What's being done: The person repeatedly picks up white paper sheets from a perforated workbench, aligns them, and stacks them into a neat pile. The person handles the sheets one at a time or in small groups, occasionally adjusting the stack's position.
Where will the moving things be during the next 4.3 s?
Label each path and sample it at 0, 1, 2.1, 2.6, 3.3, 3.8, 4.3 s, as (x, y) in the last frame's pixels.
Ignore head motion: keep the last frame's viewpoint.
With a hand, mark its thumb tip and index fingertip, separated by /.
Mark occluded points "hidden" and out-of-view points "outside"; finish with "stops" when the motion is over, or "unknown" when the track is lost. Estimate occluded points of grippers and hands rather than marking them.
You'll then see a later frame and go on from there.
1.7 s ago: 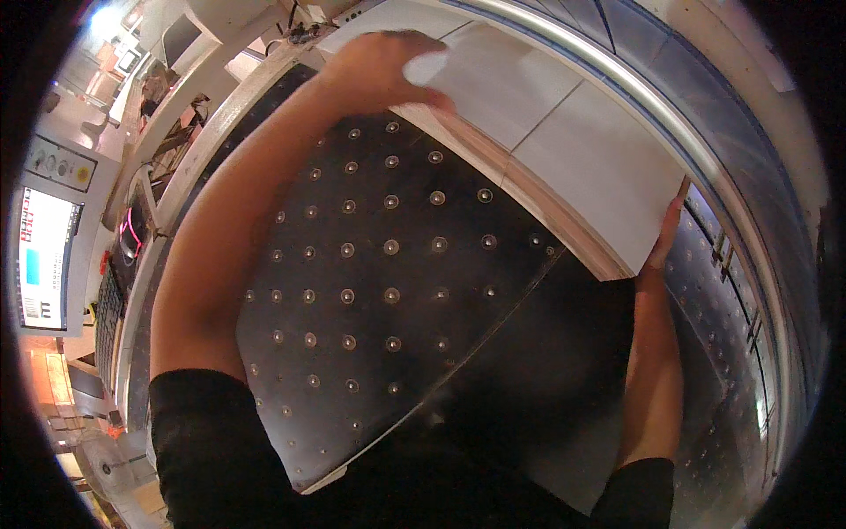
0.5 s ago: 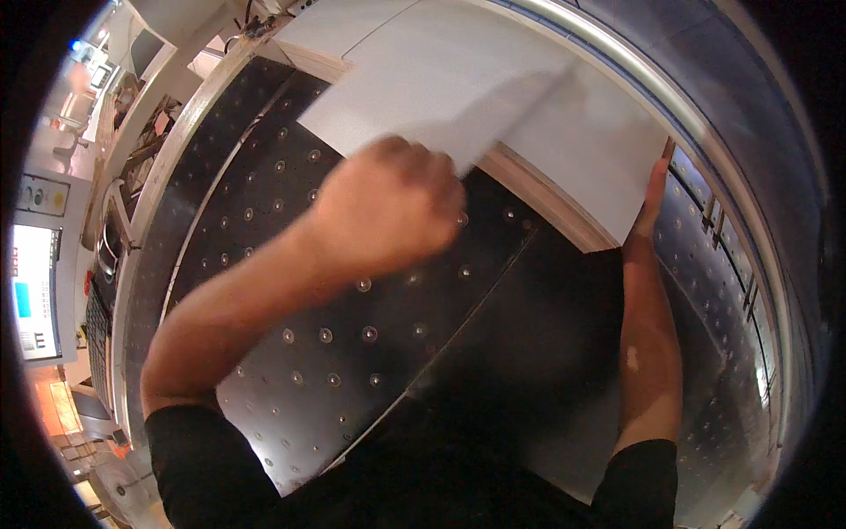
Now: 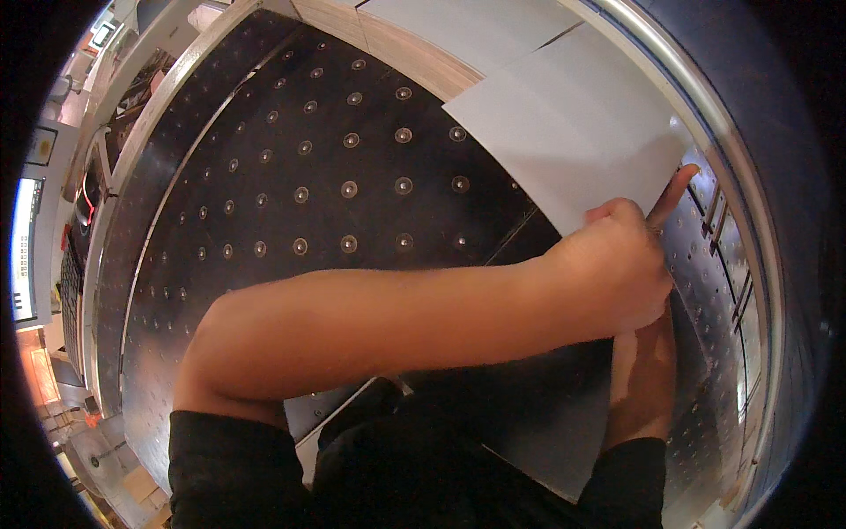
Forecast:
thin white rectangular sheet: (568, 130) (616, 122) (599, 116) stops
left hand: (613, 290)/(600, 275) (587, 189)/(603, 111) (105, 180)/(89, 177) (146, 143)/(95, 125) outside/(381, 32) (501, 92)/(434, 85) (507, 97)/(455, 92)
right hand: (679, 195)/(653, 155) (691, 163)/(673, 124) (677, 156)/(674, 129) (648, 165)/(669, 138) (686, 155)/(672, 125) (687, 151)/(670, 119) (691, 145)/(665, 107)

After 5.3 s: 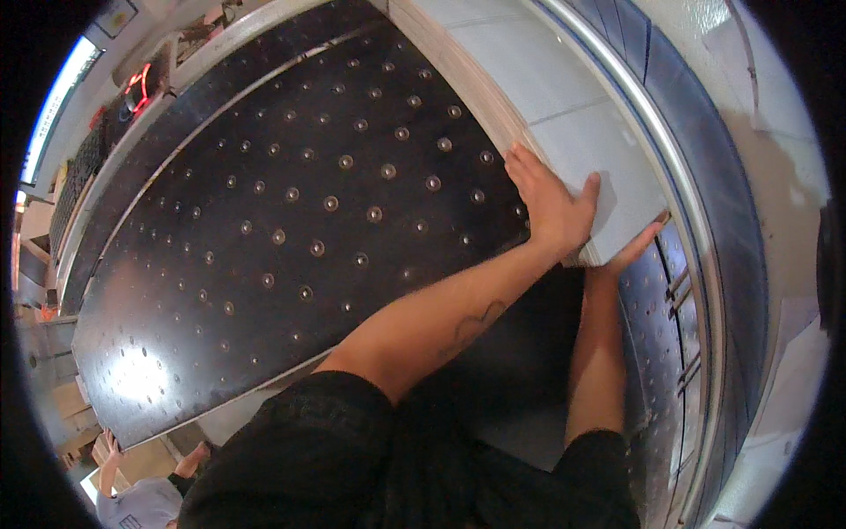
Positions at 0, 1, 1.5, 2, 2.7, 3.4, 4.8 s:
thin white rectangular sheet: (526, 66) (526, 66) (526, 66) (531, 68) (457, 129) (589, 178) (602, 185)
left hand: (594, 182)/(515, 148) (446, 24)/(408, 0) (431, 18)/outside (450, 11)/outside (453, 165)/(484, 137) (553, 275)/(560, 257) (548, 114)/(487, 107)
right hand: (664, 230)/(656, 195) (664, 243)/(656, 199) (678, 255)/(656, 211) (676, 251)/(649, 216) (674, 248)/(649, 207) (663, 248)/(644, 204) (642, 213)/(651, 204)

